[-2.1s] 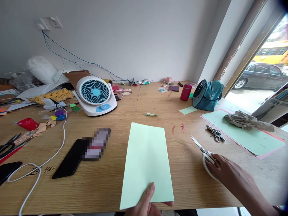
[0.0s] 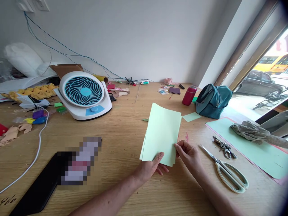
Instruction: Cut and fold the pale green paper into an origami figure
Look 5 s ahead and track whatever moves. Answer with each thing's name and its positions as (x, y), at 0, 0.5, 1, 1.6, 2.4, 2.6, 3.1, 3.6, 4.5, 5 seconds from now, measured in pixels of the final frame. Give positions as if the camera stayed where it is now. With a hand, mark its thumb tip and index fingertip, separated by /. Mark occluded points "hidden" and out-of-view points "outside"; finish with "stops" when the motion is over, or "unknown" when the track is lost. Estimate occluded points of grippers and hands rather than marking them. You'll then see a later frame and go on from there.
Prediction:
pale green paper sheet: (161, 134) (164, 135) (157, 140) (160, 138) (167, 144) (168, 150) (175, 165) (166, 155) (155, 153) (155, 152)
pale green paper sheet: (162, 134) (169, 135) (181, 131) (204, 133) stops
left hand: (165, 152)/(167, 155) (163, 152)/(166, 160) (160, 148)/(163, 152) (160, 148)/(163, 151) (167, 163)/(167, 159) (157, 149)/(151, 139) (160, 157)/(161, 159) (152, 158)/(159, 161) (163, 168)/(160, 172) (165, 157)/(159, 155)
right hand: (174, 144)/(176, 151) (180, 144)/(185, 152) (197, 136)/(197, 137) (211, 137)/(215, 132) (178, 153)/(170, 145) (178, 154)/(172, 150) (178, 156)/(172, 149) (188, 152)/(176, 140) (183, 160)/(179, 161) (178, 154)/(175, 157)

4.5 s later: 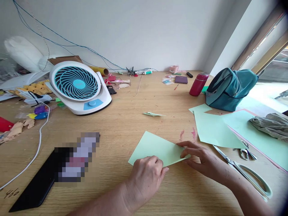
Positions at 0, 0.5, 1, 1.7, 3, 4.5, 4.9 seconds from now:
pale green paper sheet: (155, 151) (155, 150) (157, 151) (156, 155) (154, 158) (154, 161) (158, 162)
left hand: (164, 169)/(160, 172) (166, 157)/(160, 154) (173, 150)/(171, 148) (167, 149)/(165, 150) (172, 162)/(169, 159) (170, 152)/(163, 152) (171, 148)/(166, 152)
right hand: (188, 160)/(183, 161) (182, 154)/(179, 157) (180, 154)/(178, 157) (185, 154)/(185, 156) (181, 157)/(182, 160) (188, 151)/(187, 155) (191, 146)/(188, 140)

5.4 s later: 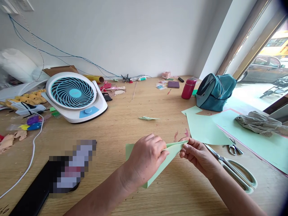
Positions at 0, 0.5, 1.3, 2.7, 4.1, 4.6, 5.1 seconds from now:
pale green paper sheet: (158, 163) (158, 164) (160, 165) (161, 159) (153, 163) (153, 169) (158, 166)
left hand: (166, 151)/(163, 154) (165, 150)/(164, 156) (163, 149)/(163, 154) (162, 148)/(162, 153) (152, 148)/(153, 147) (152, 153)/(154, 151) (163, 159)/(162, 154)
right hand: (184, 145)/(181, 144) (184, 142)/(182, 144) (185, 141)/(184, 142) (188, 140)/(185, 143) (184, 150)/(186, 155) (186, 154)/(188, 158) (188, 155)/(189, 159)

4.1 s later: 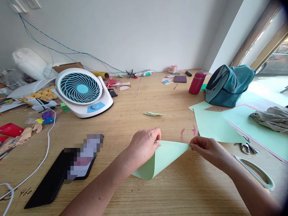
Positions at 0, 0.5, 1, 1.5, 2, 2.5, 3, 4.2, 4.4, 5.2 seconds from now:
pale green paper sheet: (158, 158) (159, 164) (164, 161) (162, 162) (161, 162) (161, 162) (161, 161) (157, 160) stops
left hand: (158, 143)/(158, 142) (157, 148)/(160, 147) (169, 155)/(168, 149) (160, 160)/(165, 145) (160, 159)/(165, 157) (159, 157)/(165, 155) (159, 157)/(164, 153) (178, 181)/(173, 156) (172, 175)/(171, 156) (171, 173)/(174, 158)
right hand: (191, 146)/(193, 151) (193, 151)/(195, 155) (195, 151)/(196, 155) (195, 153)/(197, 156) (192, 153)/(188, 157) (195, 158)/(186, 154) (199, 162)/(181, 153) (200, 164)/(180, 154) (199, 163)/(181, 153) (195, 162)/(180, 153)

